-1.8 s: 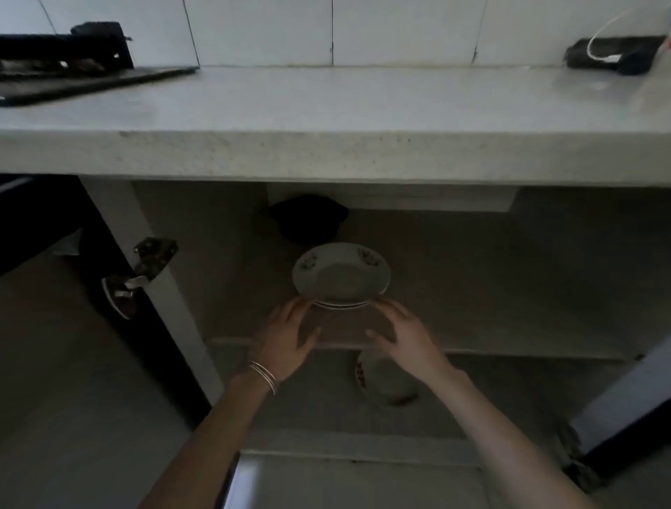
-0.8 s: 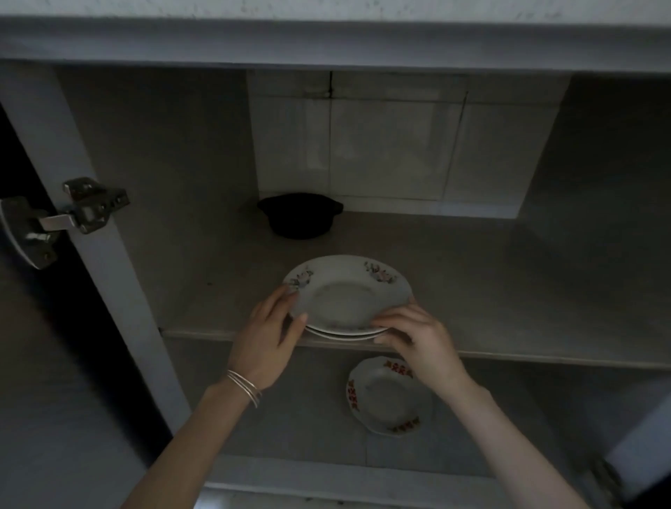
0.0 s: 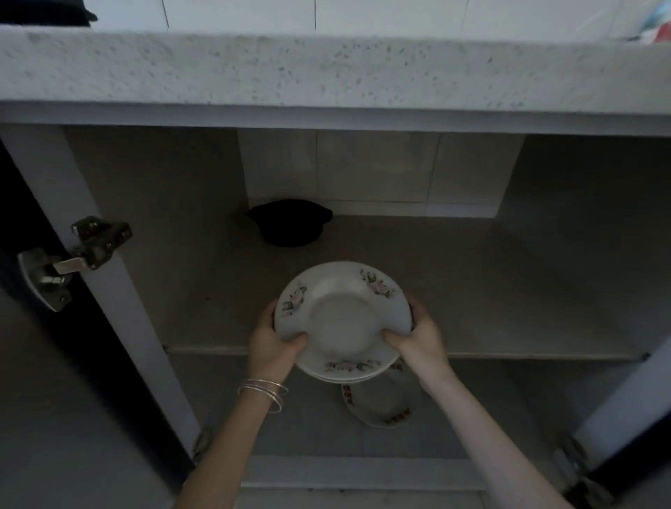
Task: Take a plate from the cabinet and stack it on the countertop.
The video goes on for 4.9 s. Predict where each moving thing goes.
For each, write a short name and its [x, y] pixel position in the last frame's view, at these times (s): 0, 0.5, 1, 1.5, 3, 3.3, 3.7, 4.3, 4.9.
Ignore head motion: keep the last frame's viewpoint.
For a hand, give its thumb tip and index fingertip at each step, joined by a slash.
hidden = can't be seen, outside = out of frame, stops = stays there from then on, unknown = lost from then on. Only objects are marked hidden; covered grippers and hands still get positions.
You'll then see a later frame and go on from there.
white plates with pink flowers: [343, 321] [365, 438] hidden hidden hidden hidden hidden hidden hidden
left hand: [308, 337]/[291, 301] [232, 508]/[191, 356] unknown
right hand: [377, 332]/[390, 297] [498, 486]/[491, 394] unknown

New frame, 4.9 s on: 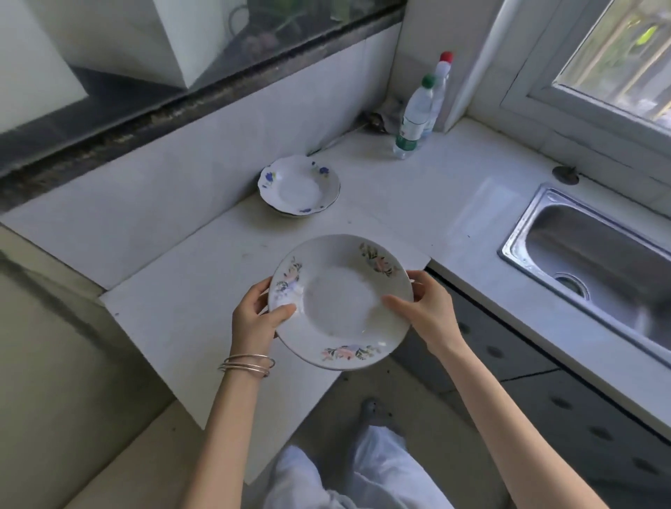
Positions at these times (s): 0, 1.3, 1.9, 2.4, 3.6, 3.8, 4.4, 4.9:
white plates with pink flowers: [340, 302] [308, 195] [304, 189] [302, 185] [317, 179] [317, 179] hidden hidden
left hand: [297, 307]/[281, 279] [279, 199]/[274, 186] [274, 195]/[267, 183] [273, 190]/[267, 179] [322, 275]/[291, 266] [302, 346]/[266, 340] outside outside
right hand: [384, 297]/[394, 277] [340, 186]/[338, 177] [331, 178]/[334, 170] [329, 174]/[329, 165] [369, 235]/[356, 207] [346, 284]/[323, 257] outside outside

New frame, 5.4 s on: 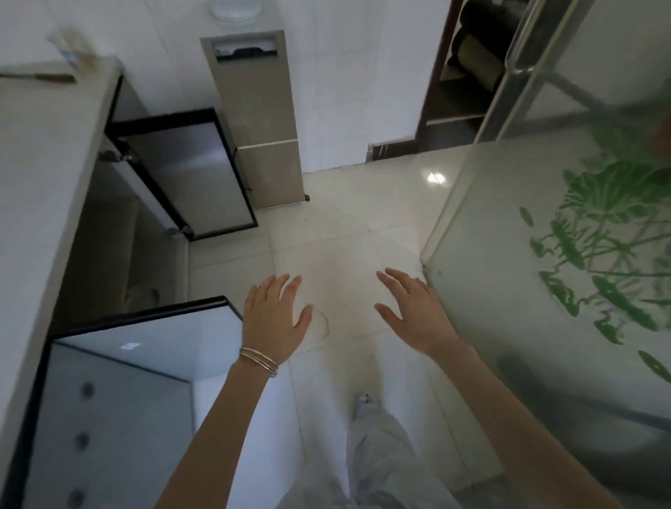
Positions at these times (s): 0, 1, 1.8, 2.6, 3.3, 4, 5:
left hand: [307, 304]/[295, 286] [245, 203]/[227, 202] [183, 177]/[168, 184] [134, 153]/[113, 163] [131, 199]/[117, 214] [173, 282]/[163, 289] [161, 306]/[157, 309]
right hand: [377, 302]/[381, 273] [289, 178]/[280, 159] [207, 150]/[193, 138] [145, 120]/[122, 113] [131, 174]/[111, 172] [175, 261]/[162, 261] [166, 293]/[160, 296]

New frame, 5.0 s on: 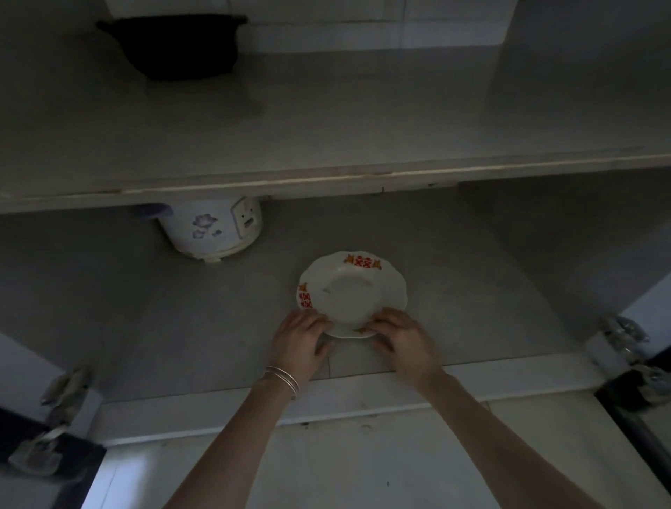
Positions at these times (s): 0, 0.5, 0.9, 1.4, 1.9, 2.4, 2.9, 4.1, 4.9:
scalloped plate with red pattern: [351, 294] [353, 338] [358, 372] [360, 374] [360, 374] [389, 414] hidden hidden hidden
left hand: [330, 341]/[328, 333] [332, 374]/[330, 376] [335, 421]/[338, 416] [325, 404]/[316, 380] [317, 382]/[307, 344] [262, 441]/[244, 358] unknown
right hand: [376, 348]/[367, 334] [380, 375]/[373, 372] [388, 427]/[386, 417] [397, 399]/[402, 371] [403, 370]/[412, 339] [522, 438]/[507, 346] unknown

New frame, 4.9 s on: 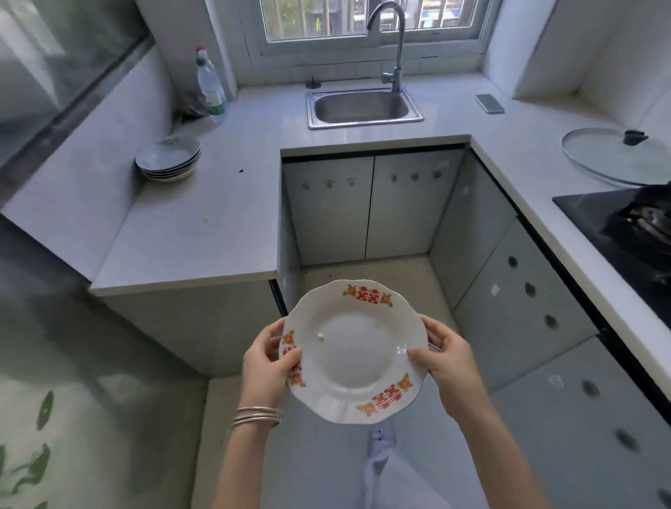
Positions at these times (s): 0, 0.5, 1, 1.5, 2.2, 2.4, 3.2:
scalloped plate with red pattern: [353, 352] [340, 236] [284, 175] [248, 162] [209, 129] [197, 135] [176, 151]
left hand: [304, 349]/[292, 318] [300, 246]/[286, 226] [248, 179]/[234, 165] [216, 170]/[203, 157] [189, 146]/[174, 137] [177, 150]/[163, 145] [157, 165]/[146, 163]
right hand: [406, 355]/[407, 316] [383, 229]/[377, 203] [319, 171]/[315, 150] [279, 154]/[273, 138] [235, 117]/[219, 110] [221, 123]/[207, 117] [196, 135]/[186, 132]

